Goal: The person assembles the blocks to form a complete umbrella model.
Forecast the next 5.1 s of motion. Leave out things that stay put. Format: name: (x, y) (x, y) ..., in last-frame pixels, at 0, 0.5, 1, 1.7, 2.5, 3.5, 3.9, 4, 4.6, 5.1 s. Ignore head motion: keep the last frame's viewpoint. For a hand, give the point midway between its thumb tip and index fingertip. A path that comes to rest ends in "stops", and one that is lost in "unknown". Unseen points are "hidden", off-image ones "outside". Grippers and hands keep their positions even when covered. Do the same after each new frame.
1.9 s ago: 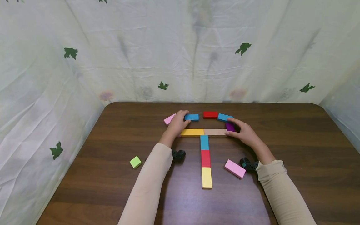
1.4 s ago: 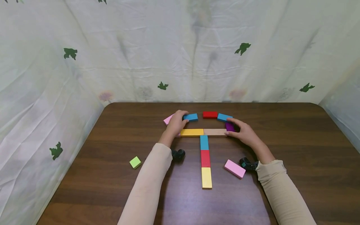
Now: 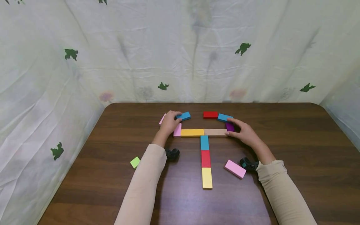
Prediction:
left hand: (177, 116) (176, 116) (176, 117) (177, 118) (176, 118) (175, 116) (171, 113) (170, 112) (162, 113) (160, 116)

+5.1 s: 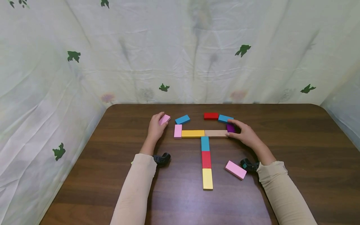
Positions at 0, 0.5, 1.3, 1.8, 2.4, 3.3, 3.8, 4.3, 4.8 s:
pink rectangular block: (164, 119) (164, 119) (170, 117) (177, 113) (186, 111) (194, 113) (197, 114) stops
left hand: (161, 117) (160, 118) (166, 115) (172, 112) (182, 111) (189, 113) (192, 113) stops

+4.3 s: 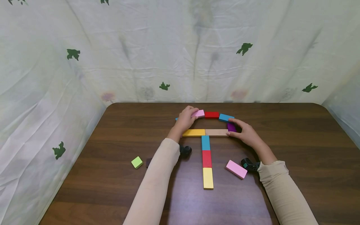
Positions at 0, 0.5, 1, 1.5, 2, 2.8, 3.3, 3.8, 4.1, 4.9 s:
left hand: (193, 113) (193, 114) (194, 115) (193, 115) (192, 111) (177, 105) (168, 118) (159, 129) (156, 137) (153, 155)

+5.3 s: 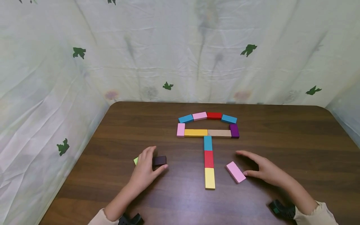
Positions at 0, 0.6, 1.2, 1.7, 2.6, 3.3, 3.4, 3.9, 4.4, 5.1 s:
pink rectangular block: (236, 172) (232, 173) (233, 172) (233, 169) (218, 192) (212, 206) (212, 206) (211, 207) (210, 206) (208, 204)
dark brown rectangular block: (159, 161) (163, 161) (162, 160) (166, 161) (179, 173) (185, 185) (186, 186) stops
left hand: (157, 156) (159, 157) (156, 160) (162, 161) (173, 174) (179, 185) stops
right hand: (234, 162) (229, 170) (228, 172) (229, 171) (214, 196) (208, 207) (208, 208) (206, 209) (205, 204) (204, 203)

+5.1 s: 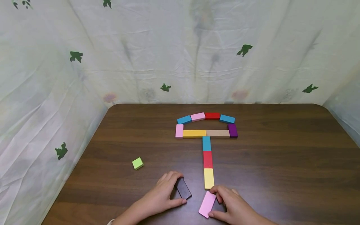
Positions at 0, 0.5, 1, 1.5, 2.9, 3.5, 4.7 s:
dark brown rectangular block: (183, 188) (184, 188) (184, 188) (184, 188) (187, 191) stops
left hand: (180, 187) (180, 187) (180, 187) (180, 187) (184, 190) (186, 191) (176, 174)
right hand: (204, 204) (204, 202) (204, 200) (200, 195) stops

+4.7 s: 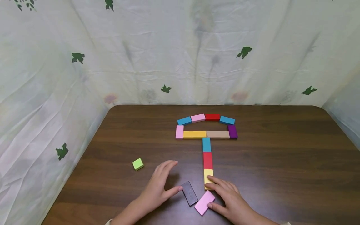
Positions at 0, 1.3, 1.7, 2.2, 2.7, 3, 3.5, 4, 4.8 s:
small lime green block: (138, 164) (138, 164) (138, 164) (138, 164) (143, 163) (147, 163) (154, 165) (161, 170) (171, 172)
left hand: (176, 175) (141, 160) (136, 162) (136, 163) (140, 162) (144, 162) (151, 165) (158, 169) (168, 172)

